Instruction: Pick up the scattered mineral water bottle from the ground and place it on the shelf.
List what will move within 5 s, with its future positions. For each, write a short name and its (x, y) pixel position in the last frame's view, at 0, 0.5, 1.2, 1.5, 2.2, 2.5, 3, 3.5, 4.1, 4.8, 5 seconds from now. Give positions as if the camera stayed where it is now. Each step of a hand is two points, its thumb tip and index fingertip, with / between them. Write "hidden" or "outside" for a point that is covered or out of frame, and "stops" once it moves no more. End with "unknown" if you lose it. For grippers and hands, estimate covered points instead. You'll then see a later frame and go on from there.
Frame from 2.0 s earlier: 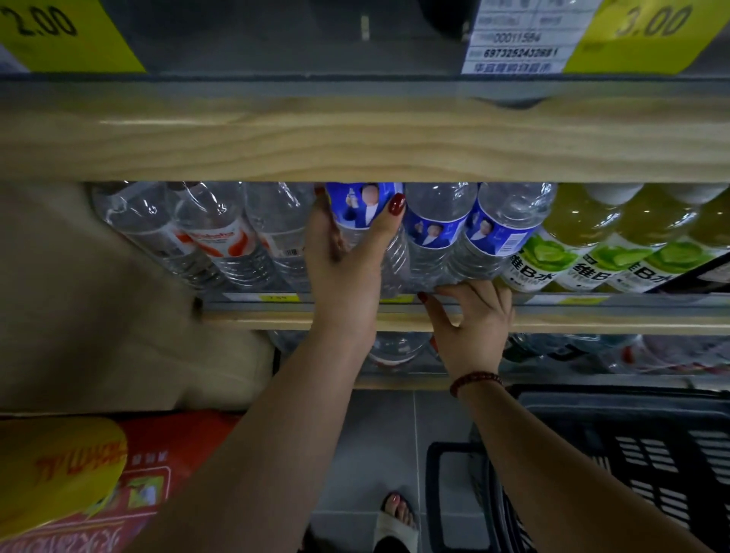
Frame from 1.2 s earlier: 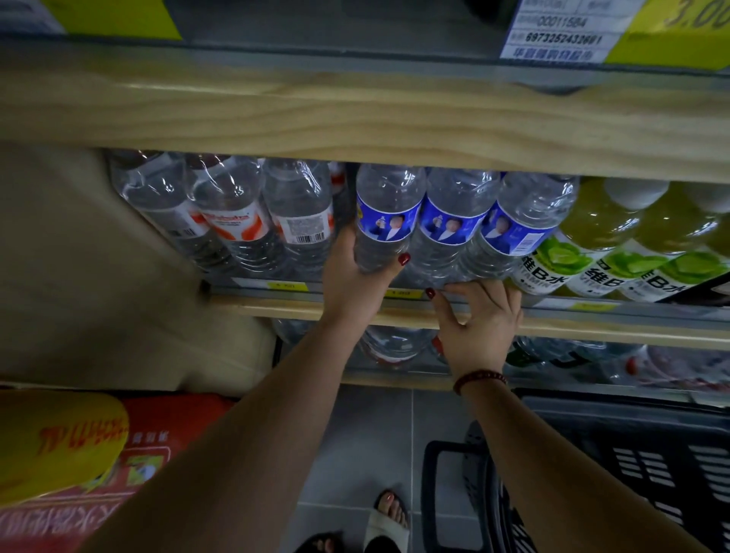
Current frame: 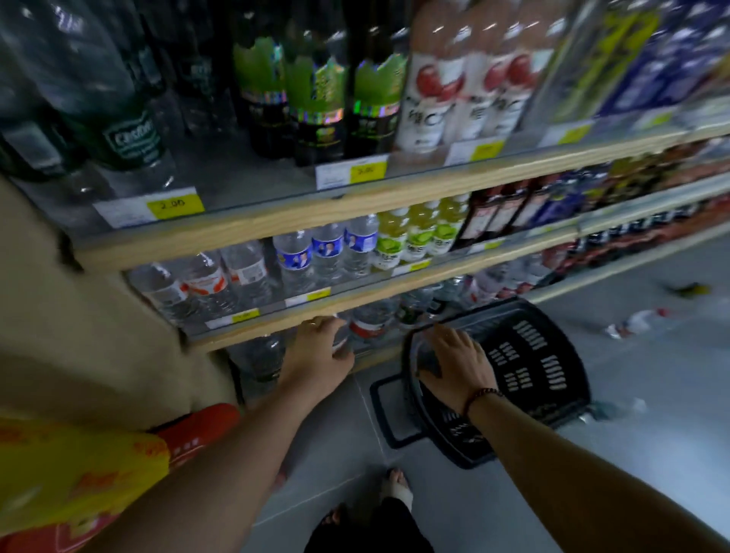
green-label water bottle with white cap: (610, 410) (610, 410) (610, 410) (610, 410) (610, 410) (610, 410) (609, 405) (639, 385) (688, 305) (639, 308) (619, 313)
left hand: (352, 346)/(346, 316) (546, 438)/(534, 390) outside outside (716, 352)/(690, 333) (661, 355)/(642, 340) (607, 388)/(595, 376) (626, 356)/(618, 347) (716, 287)/(689, 303) (651, 291)/(652, 307) (631, 295)/(629, 311)
right hand: (415, 365)/(420, 329) (636, 495)/(655, 446) outside outside outside (701, 391)/(693, 379) (624, 415)/(612, 390) (651, 373)/(641, 367) (702, 273)/(701, 274) (672, 313)/(668, 320) (649, 316)/(651, 316)

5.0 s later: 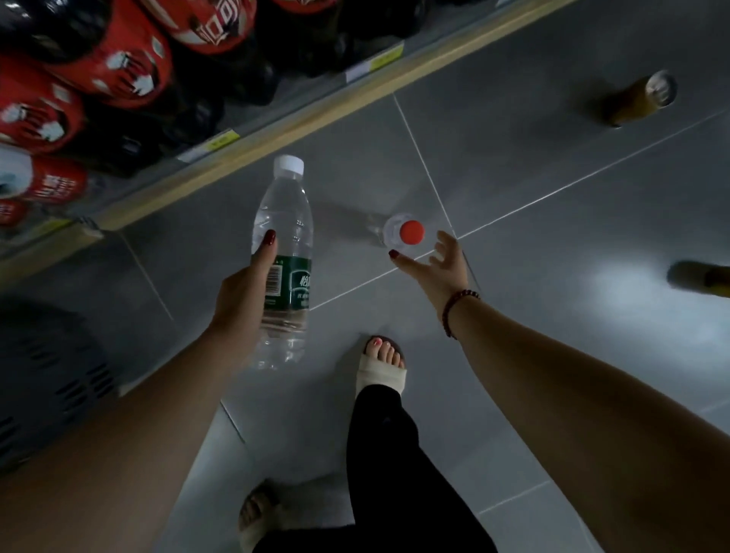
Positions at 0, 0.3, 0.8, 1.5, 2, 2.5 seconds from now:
green-label water bottle with white cap: (283, 265) (291, 257) (238, 287) hidden hidden hidden
red-label water bottle with red cap: (401, 231) (401, 229) (416, 258) hidden hidden hidden
left hand: (271, 232)/(295, 267) (280, 229)/(300, 257) (215, 261)/(232, 297) unknown
right hand: (392, 253)/(435, 231) (376, 248)/(406, 213) (397, 275)/(411, 238) unknown

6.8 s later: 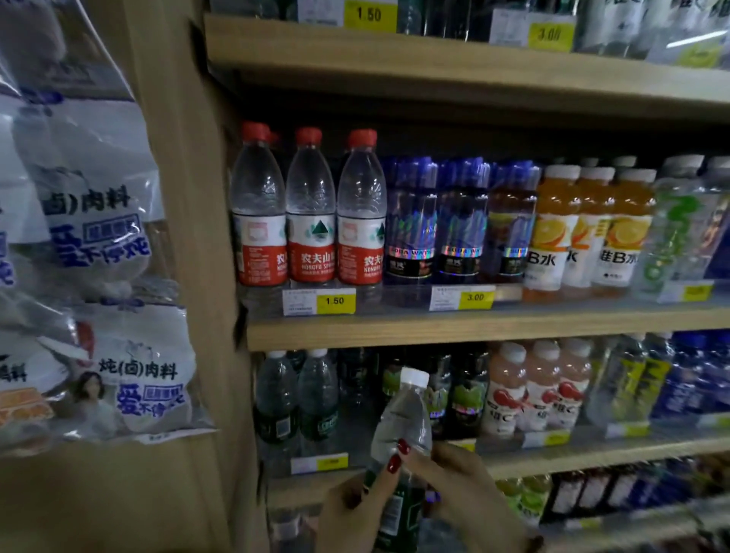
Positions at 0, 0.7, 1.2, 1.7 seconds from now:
green-label water bottle with white cap: (399, 468) (373, 406) (360, 390) (356, 396)
right hand: (388, 459)/(389, 466) (372, 369)/(383, 370) (350, 380)/(356, 362) (344, 402)/(355, 385)

